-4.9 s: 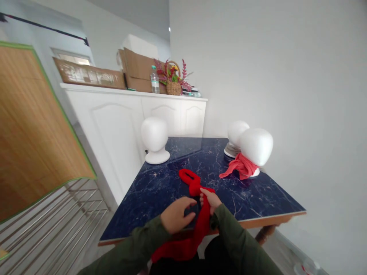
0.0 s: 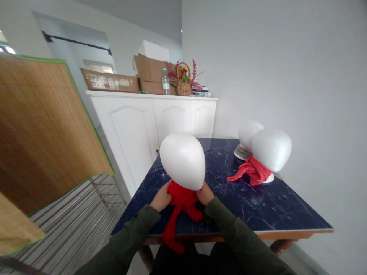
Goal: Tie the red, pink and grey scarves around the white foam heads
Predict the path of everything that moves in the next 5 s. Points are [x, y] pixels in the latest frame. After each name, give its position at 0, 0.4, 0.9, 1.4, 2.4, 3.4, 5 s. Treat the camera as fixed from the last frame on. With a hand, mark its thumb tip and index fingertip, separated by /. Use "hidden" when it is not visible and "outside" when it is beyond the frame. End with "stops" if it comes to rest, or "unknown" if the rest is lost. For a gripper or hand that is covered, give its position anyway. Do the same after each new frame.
white foam mannequin head: [182, 161] [268, 166] [307, 172] [307, 172] [308, 176] [308, 176] [287, 171]
red scarf: [182, 200] [253, 204] [283, 203] [283, 205] [285, 209] [285, 209] [277, 213]
left hand: [171, 195]/[179, 180] [238, 196]/[250, 182] [260, 195]/[269, 181] [262, 201]/[261, 184] [214, 216]/[222, 210] [215, 218]/[223, 209] [278, 224]/[267, 192]
right hand: [196, 186]/[190, 180] [270, 198]/[262, 188] [301, 206]/[291, 201] [297, 206]/[293, 199] [213, 206]/[207, 202] [213, 207]/[207, 202] [289, 203]/[281, 194]

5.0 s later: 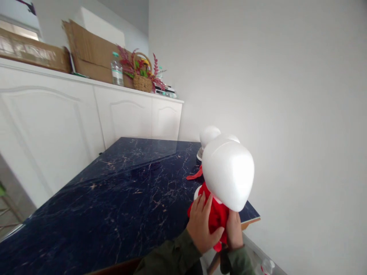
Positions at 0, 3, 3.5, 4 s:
white foam mannequin head: [228, 173] [174, 175] [171, 172] [141, 151]
red scarf: [217, 216] [120, 212] [104, 224] [104, 224]
left hand: [217, 228]/[211, 196] [126, 210]/[139, 196] [147, 202]/[149, 182] [143, 178]/[143, 168]
right hand: [229, 203]/[225, 195] [128, 251]/[124, 233] [176, 210]/[183, 194] [168, 216]/[169, 194]

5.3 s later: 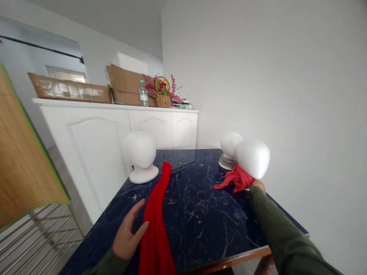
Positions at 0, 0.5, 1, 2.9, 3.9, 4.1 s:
white foam mannequin head: hidden hidden [235, 179] [228, 186] [160, 182] [145, 181]
pink scarf: hidden hidden [207, 209] [172, 219] [171, 201] [171, 201]
left hand: [146, 220]/[143, 202] [220, 249]/[219, 221] [241, 218]/[220, 187] [174, 170]/[175, 167] unknown

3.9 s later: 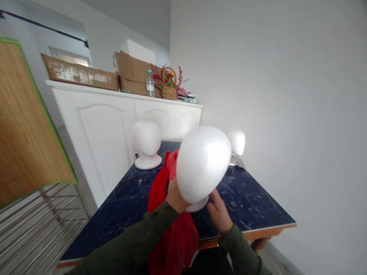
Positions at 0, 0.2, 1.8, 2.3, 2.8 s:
white foam mannequin head: [165, 167] [151, 165] [127, 156] stops
white foam mannequin head: [236, 142] [236, 142] [233, 142] [238, 147] [228, 164]
grey scarf: [236, 160] [236, 160] [231, 155] [233, 159] [250, 191]
right hand: [208, 203]/[205, 183] [180, 198]/[172, 179] [229, 161]/[241, 158] [235, 163]/[237, 161] [234, 192]/[234, 187]

